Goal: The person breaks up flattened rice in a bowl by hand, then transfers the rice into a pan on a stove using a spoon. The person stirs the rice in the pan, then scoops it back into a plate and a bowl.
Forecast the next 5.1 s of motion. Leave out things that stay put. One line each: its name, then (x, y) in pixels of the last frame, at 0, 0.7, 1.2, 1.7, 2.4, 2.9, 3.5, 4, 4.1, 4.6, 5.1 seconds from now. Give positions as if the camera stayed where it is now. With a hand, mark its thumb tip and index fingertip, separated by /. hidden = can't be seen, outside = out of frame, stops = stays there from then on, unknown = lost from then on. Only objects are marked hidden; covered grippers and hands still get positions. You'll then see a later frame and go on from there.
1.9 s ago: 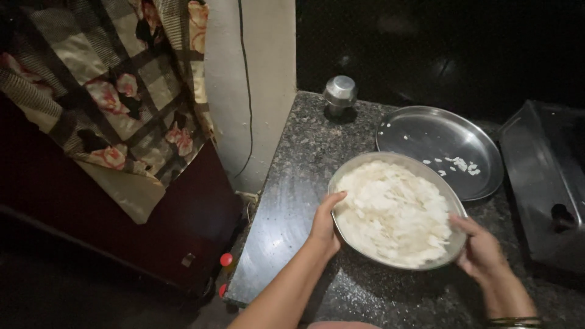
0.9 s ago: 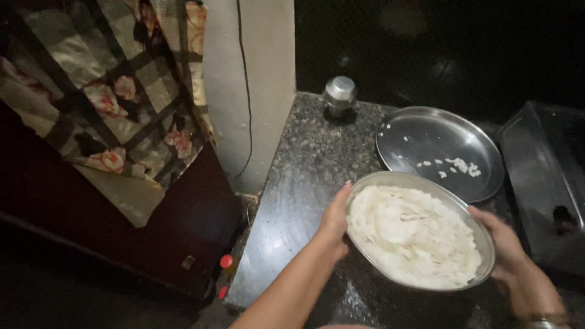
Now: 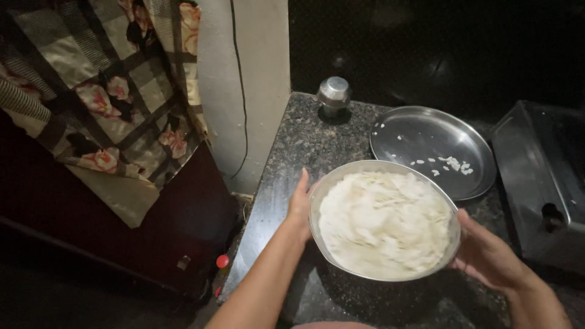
round steel sieve bowl of flattened rice: (385, 220) (411, 227) (390, 224) (397, 224) (393, 219) (403, 233) (398, 227) (402, 216) (405, 220) (397, 230) (421, 235)
left hand: (303, 170)/(338, 176) (339, 173)/(367, 185) (310, 168)/(351, 176) (316, 173)/(353, 185) (315, 166)/(351, 177) (330, 169)/(340, 185) (312, 163)/(350, 170) (322, 174)/(355, 177) (328, 185)/(354, 185) (320, 176)/(358, 182) (344, 176)/(377, 188)
right hand: (465, 210)/(434, 222) (479, 207)/(444, 216) (473, 220)/(445, 225) (479, 212)/(448, 210) (473, 218)/(455, 217) (468, 216)/(441, 224) (486, 217)/(450, 220) (473, 219)/(450, 221) (474, 224)/(452, 221) (471, 203)/(432, 213) (490, 207)/(443, 224)

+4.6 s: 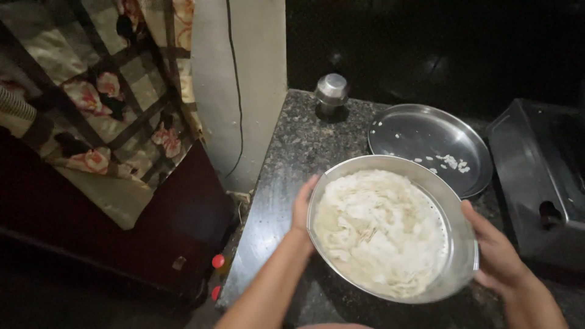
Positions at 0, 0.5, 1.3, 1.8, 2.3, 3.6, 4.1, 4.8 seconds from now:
round steel sieve bowl of flattened rice: (393, 228) (417, 233) (421, 242) (400, 247) (408, 216) (398, 260) (390, 265) (354, 243)
left hand: (316, 175)/(354, 181) (340, 176)/(373, 187) (351, 183)/(371, 190) (317, 174)/(354, 187) (353, 211)/(348, 196) (321, 191)/(338, 194) (337, 204)/(342, 203) (430, 133)/(433, 123)
right hand: (465, 201)/(427, 211) (484, 204)/(437, 222) (487, 196)/(445, 204) (469, 213)/(435, 221) (470, 234)/(456, 218) (452, 234)/(441, 227) (433, 239)/(423, 228) (572, 163)/(566, 148)

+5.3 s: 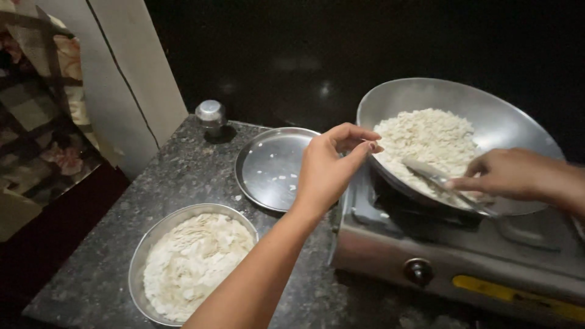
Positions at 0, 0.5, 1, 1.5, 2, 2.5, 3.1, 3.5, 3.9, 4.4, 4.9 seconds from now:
steel serving spoon: (442, 183) (443, 189) (468, 111) (460, 132) (458, 172) (464, 144) (508, 166) (426, 171) (471, 132) (485, 117) (422, 171)
left hand: (368, 145)/(376, 138) (401, 144)/(406, 136) (399, 150)/(402, 142) (398, 151)/(402, 143) (389, 157)/(392, 150) (388, 161)/(390, 154) (394, 162)/(397, 156) (392, 161)/(395, 155) (387, 162)/(389, 155) (382, 163)/(384, 156) (398, 150)/(402, 142)
right hand: (453, 186)/(478, 178) (442, 204)/(439, 173) (535, 134)/(507, 114) (503, 147)/(491, 129) (488, 176)/(482, 168) (514, 152)/(505, 161) (556, 164)/(542, 150) (470, 182)/(462, 184) (523, 146)/(520, 147) (534, 136)/(531, 108) (486, 145)/(456, 149)

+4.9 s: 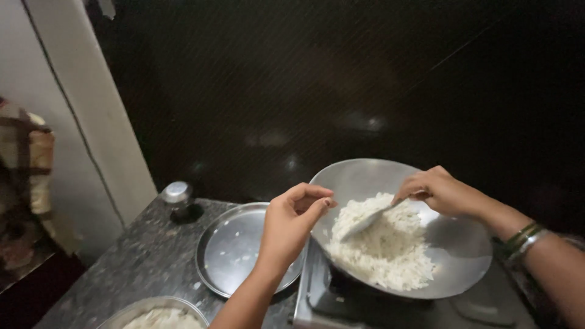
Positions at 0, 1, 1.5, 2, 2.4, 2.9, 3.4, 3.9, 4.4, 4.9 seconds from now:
steel serving spoon: (369, 220) (377, 239) (359, 225) (408, 237) (387, 202) (417, 235) (403, 220) (405, 186) (419, 228) (385, 201)
right hand: (420, 197)/(396, 200) (403, 237)/(408, 247) (399, 228)/(385, 234) (447, 238)/(442, 238) (439, 206)/(427, 201) (441, 235)/(441, 235) (425, 213)/(423, 225) (445, 196)/(442, 192) (442, 229)/(431, 226) (423, 210)/(422, 223)

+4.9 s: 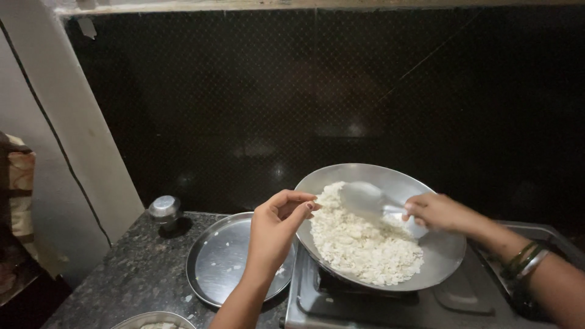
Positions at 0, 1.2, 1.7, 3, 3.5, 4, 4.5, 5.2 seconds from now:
steel serving spoon: (372, 201) (391, 186) (402, 234) (390, 165) (396, 156) (398, 160) (394, 166) (431, 203)
left hand: (310, 204)/(313, 198) (310, 205)/(313, 199) (311, 205)/(314, 199) (352, 259)/(361, 237) (352, 217)/(354, 215) (344, 213)/(351, 207) (338, 218)/(350, 206) (343, 215)/(341, 210)
right hand: (408, 208)/(408, 221) (434, 186)/(421, 188) (418, 237)/(413, 236) (429, 186)/(411, 203) (431, 185)/(408, 197) (428, 197)/(402, 204) (426, 202)/(398, 210) (465, 214)/(462, 207)

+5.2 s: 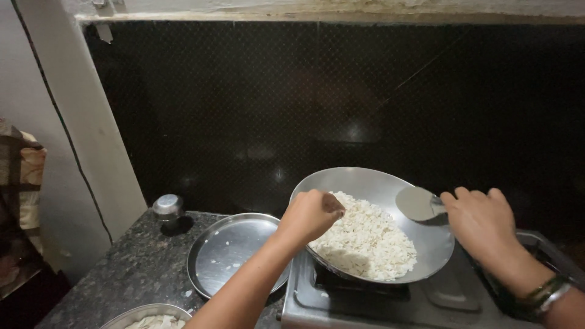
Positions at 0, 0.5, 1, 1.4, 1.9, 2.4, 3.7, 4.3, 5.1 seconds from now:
steel serving spoon: (425, 204) (382, 254) (399, 202) (384, 191) (396, 192) (369, 239) (402, 191) (351, 215) (405, 231)
right hand: (457, 214)/(454, 208) (405, 255)/(406, 257) (421, 213)/(420, 221) (423, 204)/(422, 198) (436, 198)/(423, 187) (400, 234)/(400, 240) (448, 199)/(430, 186) (396, 200)/(376, 202) (423, 233)/(414, 226)

